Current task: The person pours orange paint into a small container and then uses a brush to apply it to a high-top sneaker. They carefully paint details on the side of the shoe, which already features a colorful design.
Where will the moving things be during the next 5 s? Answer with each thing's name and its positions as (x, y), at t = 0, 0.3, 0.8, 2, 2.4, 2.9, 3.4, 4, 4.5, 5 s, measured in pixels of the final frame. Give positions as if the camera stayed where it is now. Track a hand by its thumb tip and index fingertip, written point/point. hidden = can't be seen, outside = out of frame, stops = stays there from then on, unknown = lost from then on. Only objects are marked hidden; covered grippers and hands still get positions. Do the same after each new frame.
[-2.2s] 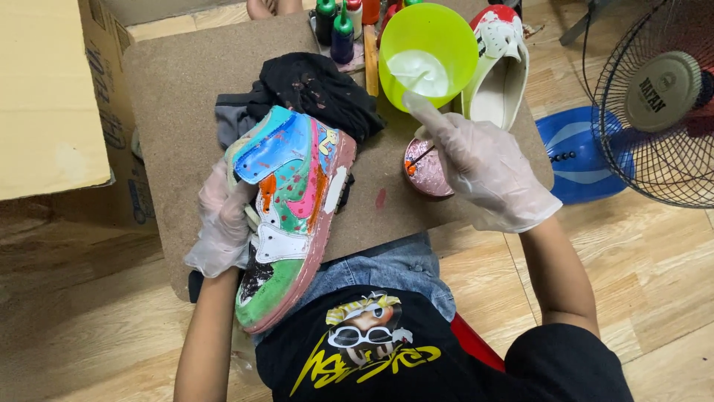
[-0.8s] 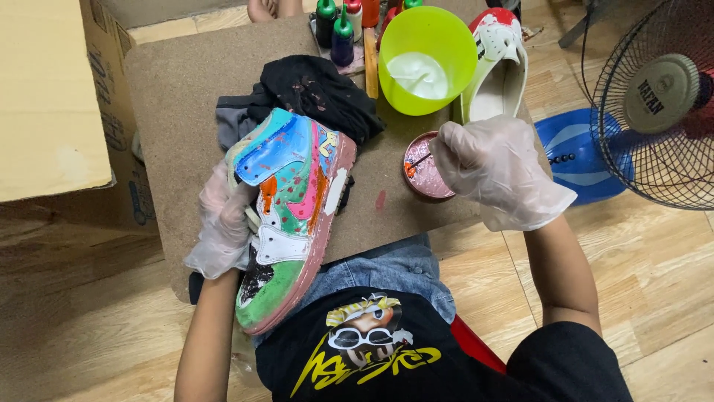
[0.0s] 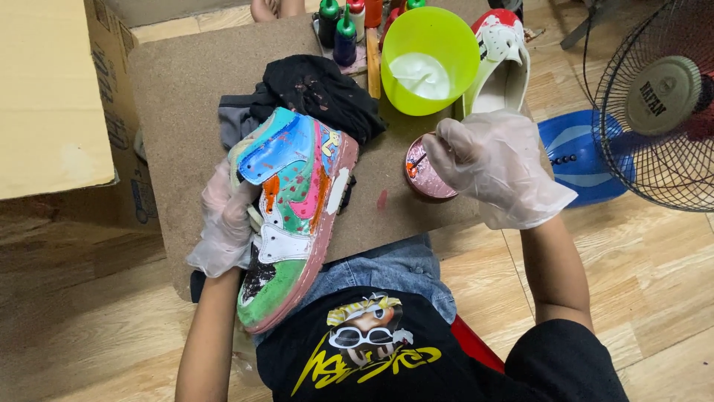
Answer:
thin blue paintbrush: (428, 151) (432, 135) (404, 116) (404, 116) (404, 116) (403, 116) (405, 117) (427, 138) (433, 143) (435, 146)
right hand: (433, 145)/(451, 149) (413, 157)/(447, 79) (425, 125)/(502, 39) (411, 67)/(421, 70) (395, 87)/(392, 62) (397, 81)/(406, 69) (401, 77)/(408, 73) (429, 127)/(432, 133) (441, 134)/(448, 131) (446, 133)/(451, 135)

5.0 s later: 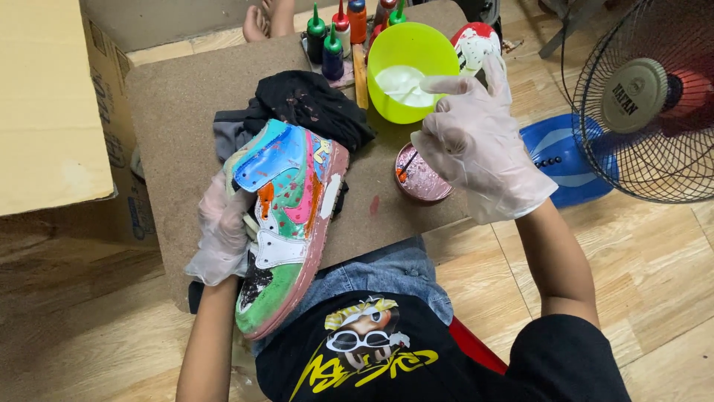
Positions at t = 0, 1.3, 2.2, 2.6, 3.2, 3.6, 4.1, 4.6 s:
thin blue paintbrush: (418, 152) (449, 153) (448, 154) (409, 173) (346, 194) (316, 205) (304, 212) (329, 208)
left hand: (258, 174)/(248, 159) (254, 175)/(245, 161) (245, 192)/(244, 159) (247, 191)/(245, 162) (248, 199)/(248, 170) stops
right hand: (429, 139)/(433, 141) (457, 120)/(477, 162) (520, 122)/(496, 127) (477, 140)/(462, 146) (404, 159)/(392, 172) (368, 166)/(367, 194) (350, 171)/(357, 212) (387, 171)/(377, 201)

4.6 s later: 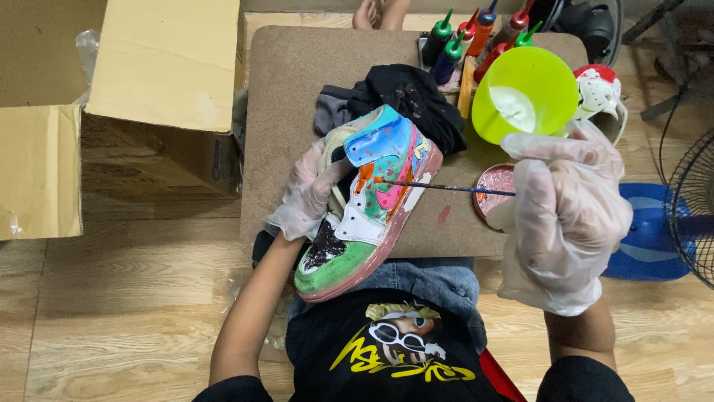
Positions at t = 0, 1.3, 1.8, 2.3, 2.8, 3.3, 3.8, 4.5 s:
thin blue paintbrush: (450, 188) (468, 200) (466, 201) (460, 203) (457, 204) (454, 204) stops
right hand: (532, 168)/(505, 194) (549, 186)/(525, 198) (543, 185)/(519, 218) (532, 184)/(516, 213) (529, 183)/(515, 215) (523, 180)/(516, 223) (513, 178)/(513, 235) (514, 183)/(513, 238)

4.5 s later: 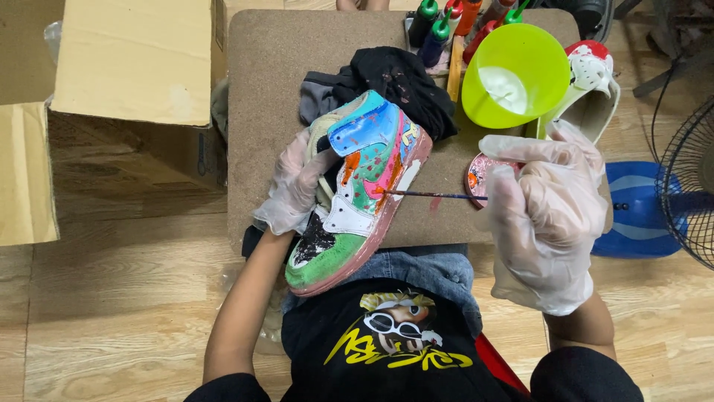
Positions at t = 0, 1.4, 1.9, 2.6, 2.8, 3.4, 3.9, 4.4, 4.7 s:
thin blue paintbrush: (436, 194) (464, 193) (457, 191) (441, 193) (435, 196) (427, 197) (444, 183) (487, 210) (476, 206)
right hand: (500, 170)/(501, 226) (547, 169)/(528, 215) (531, 168)/(523, 220) (518, 171)/(514, 222) (508, 169)/(506, 223) (495, 169)/(492, 227) (525, 159)/(508, 208) (590, 201)/(560, 246) (567, 195)/(546, 233)

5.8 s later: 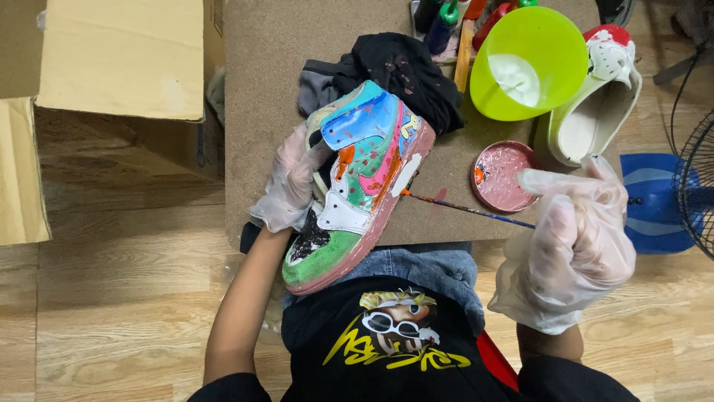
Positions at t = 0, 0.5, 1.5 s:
right hand: (555, 200)/(530, 236) (549, 193)/(516, 207) (543, 194)/(511, 223)

